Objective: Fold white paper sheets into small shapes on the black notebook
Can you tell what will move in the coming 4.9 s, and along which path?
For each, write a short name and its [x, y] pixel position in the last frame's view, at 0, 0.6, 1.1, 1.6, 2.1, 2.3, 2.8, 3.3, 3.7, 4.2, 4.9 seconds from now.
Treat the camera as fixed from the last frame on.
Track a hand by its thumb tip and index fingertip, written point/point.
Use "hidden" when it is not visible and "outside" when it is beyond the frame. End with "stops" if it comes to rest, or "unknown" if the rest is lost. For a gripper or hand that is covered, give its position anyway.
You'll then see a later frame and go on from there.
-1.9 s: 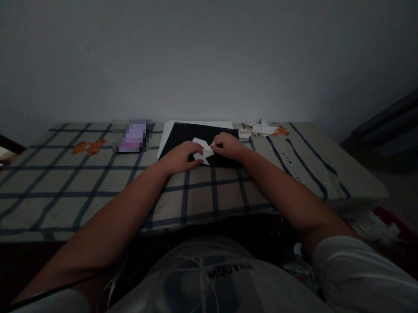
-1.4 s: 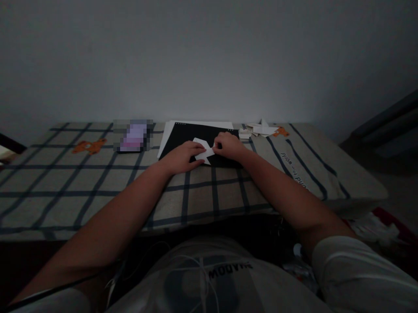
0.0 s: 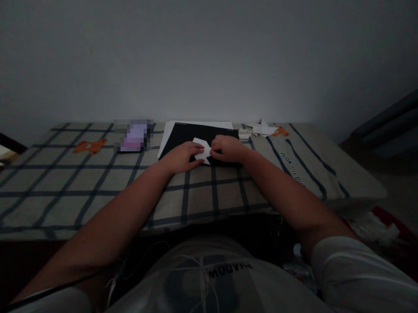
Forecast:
folded white paper pinwheel: [204, 150] [205, 150] [204, 149] [202, 148] [201, 149] [202, 149] [202, 149] [202, 146] [200, 143] stops
left hand: [203, 162]/[205, 154] [203, 162]/[204, 152] [202, 156]/[202, 152] [201, 156]/[201, 149] [191, 152]/[199, 148] [192, 151]/[199, 150] [196, 153]/[202, 150] [196, 151]/[199, 146] [195, 149]/[198, 143] [194, 146]/[196, 141] [195, 148]/[194, 141]
right hand: [211, 153]/[214, 156] [212, 153]/[217, 156] [211, 152]/[212, 155] [206, 154]/[205, 157] [210, 152]/[205, 152] [213, 150]/[205, 149] [212, 154]/[206, 152] [211, 158]/[205, 147] [211, 151]/[206, 144] [207, 153]/[204, 138] [208, 160]/[203, 139]

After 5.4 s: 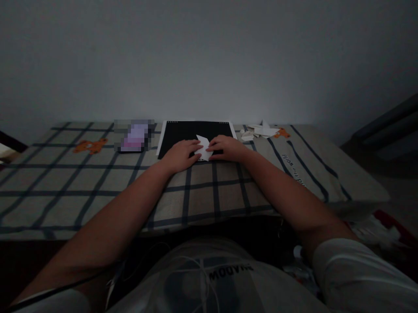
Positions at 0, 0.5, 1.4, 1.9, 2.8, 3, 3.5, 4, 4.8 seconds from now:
left hand: [201, 155]/[203, 147] [200, 155]/[203, 147] [202, 157]/[206, 148] [204, 157]/[207, 150] [206, 162]/[206, 146] stops
right hand: [210, 159]/[205, 153] [208, 157]/[206, 156] [217, 146]/[218, 148] [214, 149]/[210, 147] [212, 155]/[213, 157] [211, 154]/[213, 156] [211, 156]/[216, 159] unknown

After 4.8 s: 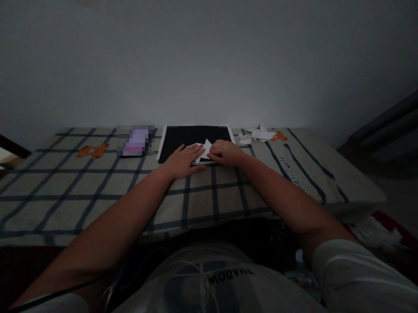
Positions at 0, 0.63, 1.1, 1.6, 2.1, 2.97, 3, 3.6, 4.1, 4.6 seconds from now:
left hand: [205, 166]/[205, 150] [203, 159]/[204, 153] [198, 156]/[202, 151] [198, 158]/[202, 150] [198, 157]/[197, 145] [198, 157]/[195, 145] [198, 157]/[194, 145] stops

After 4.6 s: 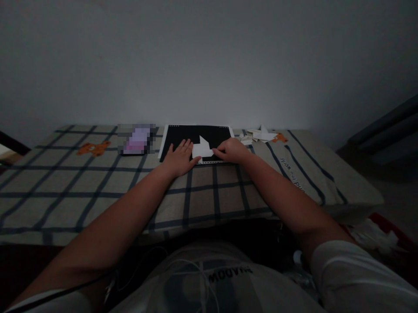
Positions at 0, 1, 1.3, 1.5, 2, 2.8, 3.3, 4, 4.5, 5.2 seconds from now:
left hand: [200, 156]/[193, 143] [200, 156]/[204, 152] [205, 162]/[206, 151] [206, 164]/[207, 150] [205, 164]/[206, 155] [205, 165]/[206, 156] [205, 164]/[205, 157] stops
right hand: [212, 152]/[219, 158] [209, 158]/[205, 161] [210, 157]/[207, 159] [208, 158]/[205, 160] [207, 157]/[203, 157] [210, 156]/[208, 158] [214, 155]/[214, 159] [219, 154]/[221, 159] [212, 157]/[211, 158] [214, 156]/[218, 158]

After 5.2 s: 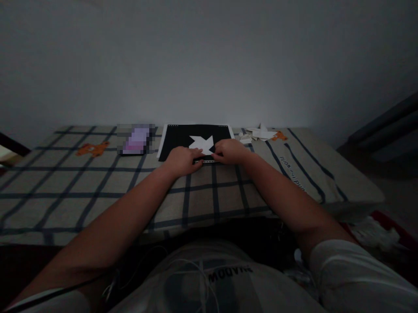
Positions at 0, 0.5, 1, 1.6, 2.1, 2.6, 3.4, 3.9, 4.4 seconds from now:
folded white paper pinwheel: [202, 145] [202, 145] [202, 145] [202, 147] [205, 148] [205, 147] [203, 154] [205, 153] [204, 146]
left hand: [202, 162]/[204, 155] [202, 161]/[204, 156] [202, 161]/[205, 156] [202, 160]/[202, 159] [200, 157]/[201, 155] [200, 155]/[199, 154] [200, 153]/[196, 131] [199, 152]/[201, 135] [196, 149]/[195, 130]
right hand: [213, 156]/[217, 157] [215, 152]/[219, 154] [210, 155]/[215, 157] [213, 150]/[210, 147] [212, 155]/[208, 146] [214, 149]/[210, 149] [211, 149]/[208, 151] [212, 149]/[208, 147] [214, 145]/[214, 143]

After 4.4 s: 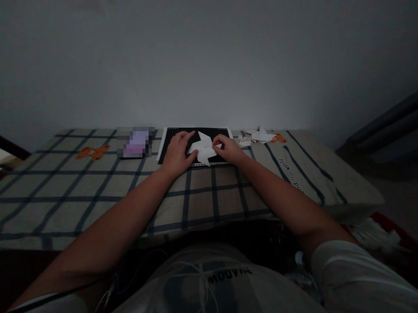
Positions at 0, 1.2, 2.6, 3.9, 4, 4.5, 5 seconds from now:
folded white paper pinwheel: [204, 149] [261, 132] stops
flat white paper sheet: hidden hidden hidden [191, 153] [191, 153] [197, 168] [169, 131]
left hand: [196, 152]/[195, 133] [203, 161]/[208, 155] [204, 175]/[206, 172] [188, 160]/[190, 161] [189, 160]/[188, 162] [195, 168]/[194, 166] [159, 116]/[163, 101]
right hand: [214, 148]/[213, 146] [266, 135]/[266, 131] [207, 161]/[206, 152] [211, 149]/[211, 148] [211, 149]/[210, 148] [208, 157]/[209, 152] [210, 164]/[209, 155]

